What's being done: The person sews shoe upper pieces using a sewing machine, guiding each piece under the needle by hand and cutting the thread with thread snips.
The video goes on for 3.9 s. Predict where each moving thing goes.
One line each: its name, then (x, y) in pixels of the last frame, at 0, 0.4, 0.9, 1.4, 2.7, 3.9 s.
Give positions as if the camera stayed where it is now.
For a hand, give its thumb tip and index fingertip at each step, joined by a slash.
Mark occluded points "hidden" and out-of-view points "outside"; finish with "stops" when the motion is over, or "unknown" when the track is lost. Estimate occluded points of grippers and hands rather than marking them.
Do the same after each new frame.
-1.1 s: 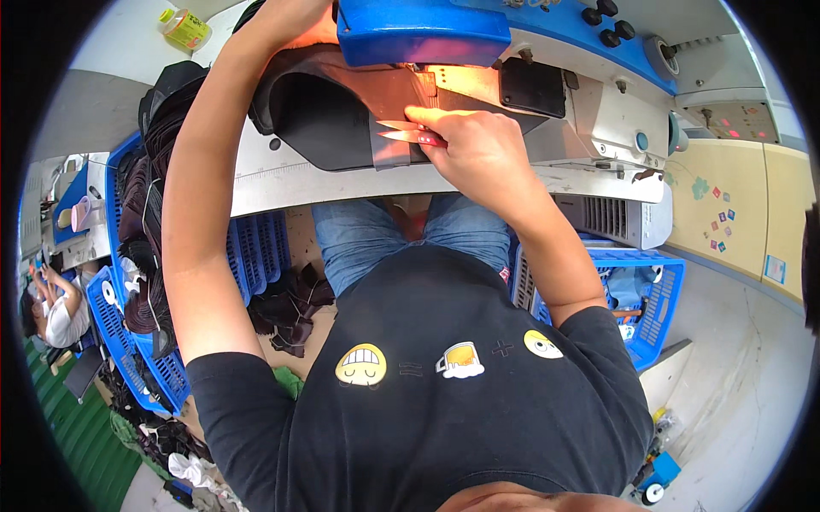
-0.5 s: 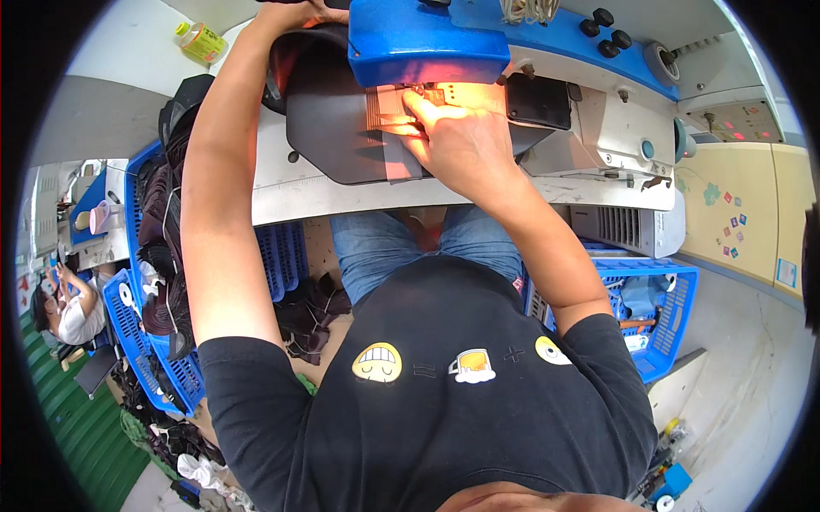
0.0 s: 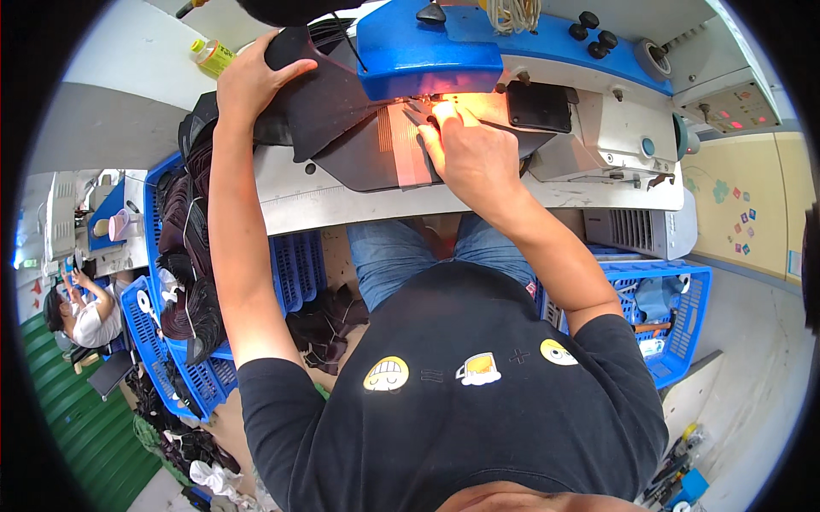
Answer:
black shoe upper piece: (327, 96) (315, 108) (178, 120) (192, 121) (192, 117) hidden
metal thread snips: (422, 118) (410, 109) (420, 128) (425, 129) (415, 137) (418, 136)
stack of black shoe pieces: hidden (280, 71) (280, 71) (280, 71) (288, 63) (227, 115)
left hand: (313, 63)/(277, 31) (300, 72)/(259, 50) (159, 103)/(151, 87) (189, 142)/(190, 134) (297, 87)/(294, 66) (242, 76)/(223, 71)

